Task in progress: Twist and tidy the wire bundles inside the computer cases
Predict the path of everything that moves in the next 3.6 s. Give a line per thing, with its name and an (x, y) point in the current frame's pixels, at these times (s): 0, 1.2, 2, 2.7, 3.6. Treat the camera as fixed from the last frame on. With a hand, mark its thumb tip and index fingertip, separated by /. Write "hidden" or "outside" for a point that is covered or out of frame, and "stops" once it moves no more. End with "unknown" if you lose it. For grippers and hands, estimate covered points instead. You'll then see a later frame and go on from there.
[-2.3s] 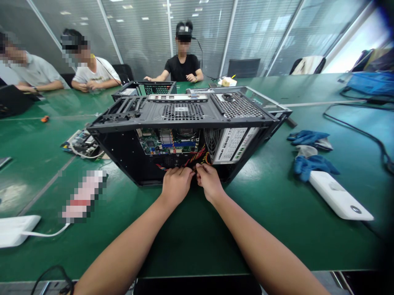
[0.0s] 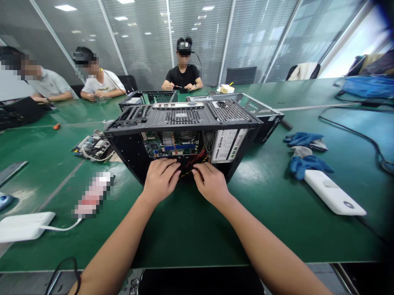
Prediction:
black computer case with motherboard: (182, 141) (164, 144) (154, 140) (144, 146) (138, 150)
yellow and black wire bundle: (187, 172) (170, 166) stops
left hand: (176, 173)/(180, 166) (125, 178)/(121, 181) (117, 167)/(114, 168) (111, 179)/(106, 184) (108, 187)/(104, 193)
right hand: (196, 171)/(193, 168) (216, 171)/(215, 165) (203, 165)/(201, 156) (203, 165)/(201, 156) (201, 162)/(199, 154)

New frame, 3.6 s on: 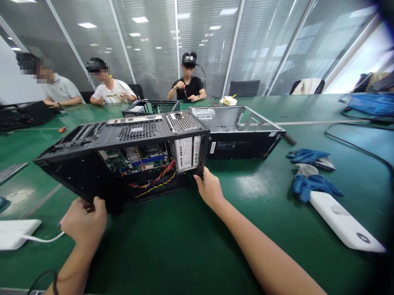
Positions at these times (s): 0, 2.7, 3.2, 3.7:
black computer case with motherboard: (132, 160) (149, 131) stops
right hand: (197, 175)/(196, 166) (162, 155)/(181, 148) (163, 154)/(184, 146) (173, 156)/(180, 149)

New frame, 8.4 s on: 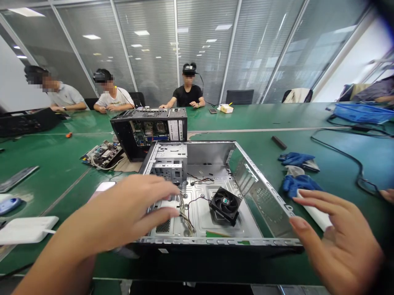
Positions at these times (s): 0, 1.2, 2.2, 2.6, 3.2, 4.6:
thin red and black twisted wire: (200, 179) (198, 177) (202, 155) (203, 154) (202, 155) (209, 152)
left hand: (175, 208)/(177, 201) (202, 163)/(199, 160) (196, 144)/(198, 142) (198, 145)/(199, 146) (199, 147)/(199, 149) (200, 141)/(201, 144)
right hand: (293, 217)/(297, 204) (206, 182)/(202, 182) (207, 155)/(203, 153) (202, 146)/(204, 153) (202, 152)/(202, 156) (205, 143)/(208, 149)

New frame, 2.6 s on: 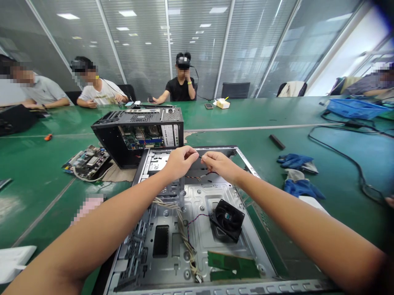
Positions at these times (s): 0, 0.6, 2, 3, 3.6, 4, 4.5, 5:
left hand: (197, 155)/(197, 156) (197, 158)/(197, 160) (199, 153)/(199, 156) (198, 153)/(196, 158) (198, 153)/(197, 156) (198, 151)/(193, 162) (198, 154)/(195, 160) (196, 154)/(191, 162)

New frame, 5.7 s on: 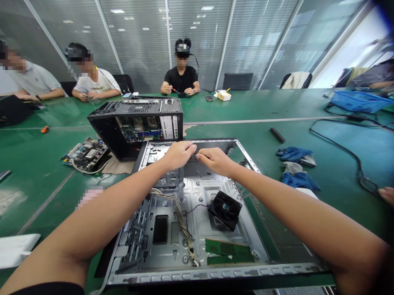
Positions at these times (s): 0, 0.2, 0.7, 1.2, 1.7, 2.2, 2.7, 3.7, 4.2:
thin red and black twisted wire: (197, 156) (198, 156) (199, 157) (199, 157) (198, 157) (207, 160) (199, 158) stops
left hand: (195, 147)/(189, 156) (196, 146)/(191, 153) (197, 147)/(192, 154) (197, 147)/(195, 153) (197, 147)/(190, 155) (201, 146)/(198, 152) (198, 148)/(191, 156) (197, 151)/(197, 153) (197, 150)/(195, 156)

